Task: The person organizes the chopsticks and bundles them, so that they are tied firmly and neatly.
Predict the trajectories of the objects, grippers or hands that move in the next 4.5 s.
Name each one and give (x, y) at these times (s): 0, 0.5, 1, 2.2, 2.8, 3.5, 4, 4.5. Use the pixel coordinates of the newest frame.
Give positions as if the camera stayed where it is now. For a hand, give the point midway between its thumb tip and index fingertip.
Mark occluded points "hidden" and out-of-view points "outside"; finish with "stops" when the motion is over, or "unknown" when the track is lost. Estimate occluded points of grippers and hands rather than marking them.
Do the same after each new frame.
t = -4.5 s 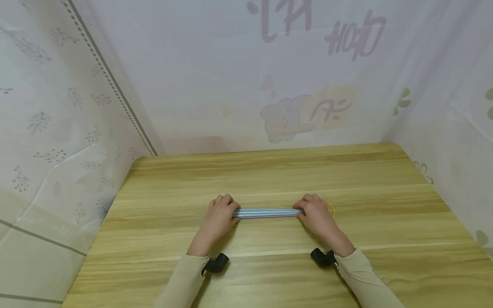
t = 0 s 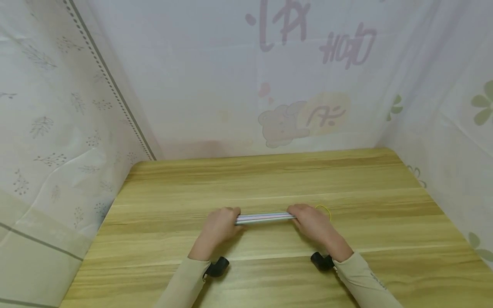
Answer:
left hand: (233, 227) (231, 222) (232, 223) (227, 221) (228, 223) (231, 222) (230, 221) (229, 217)
right hand: (285, 219) (282, 217) (283, 206) (285, 196) (287, 193) (291, 184) stops

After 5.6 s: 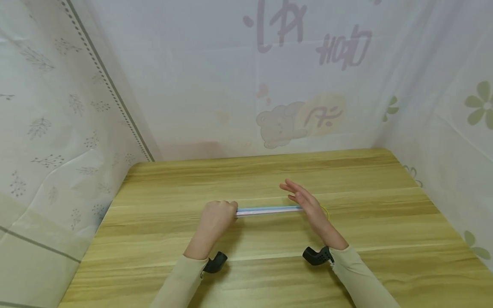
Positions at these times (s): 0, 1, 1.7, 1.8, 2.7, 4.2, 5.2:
bundle of pastel chopsticks: (262, 210) (264, 208) (265, 206) (266, 206) (265, 207) (265, 203) (262, 200)
yellow rubber band: (321, 215) (321, 215) (320, 215) (319, 215) (322, 210) (297, 206) (287, 214)
right hand: (286, 187) (308, 192) (317, 228) (318, 228) (318, 213) (292, 211) (276, 223)

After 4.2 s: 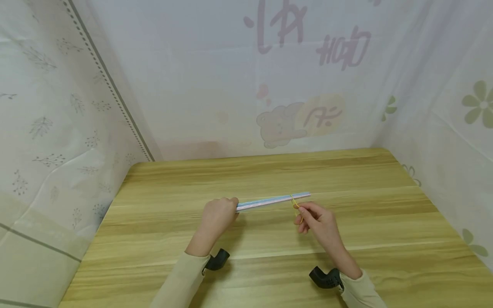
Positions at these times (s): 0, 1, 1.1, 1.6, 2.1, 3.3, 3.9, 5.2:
bundle of pastel chopsticks: (265, 202) (261, 198) (261, 198) (260, 195) (264, 200) (260, 195) (256, 192) (262, 205)
yellow rubber band: (297, 204) (287, 212) (286, 213) (296, 202) (301, 195) (288, 199) (286, 198) (290, 202)
left hand: (227, 212) (224, 212) (224, 213) (223, 211) (225, 211) (221, 207) (218, 206) (222, 211)
right hand: (292, 209) (276, 221) (278, 215) (291, 197) (300, 189) (283, 212) (285, 193) (285, 200)

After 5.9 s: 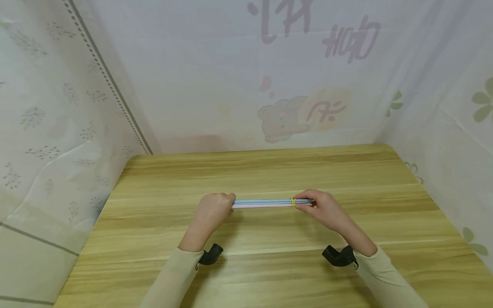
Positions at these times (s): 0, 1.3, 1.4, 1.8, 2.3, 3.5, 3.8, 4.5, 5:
yellow rubber band: (293, 202) (290, 204) (290, 204) (290, 205) (289, 205) (285, 206) (283, 207) stops
right hand: (290, 206) (280, 204) (282, 206) (284, 210) (277, 208) (277, 211) (272, 211) stops

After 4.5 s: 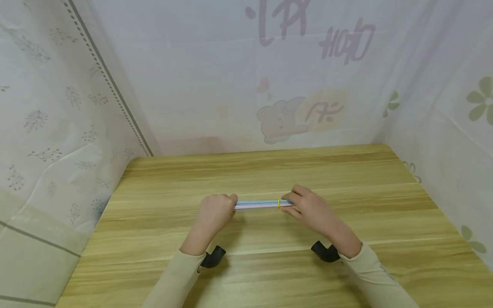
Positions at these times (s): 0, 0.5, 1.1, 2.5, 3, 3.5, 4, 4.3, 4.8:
right hand: (275, 207) (272, 207) (266, 207) (266, 209) (260, 208) (260, 207) (269, 211) (267, 210) (260, 209)

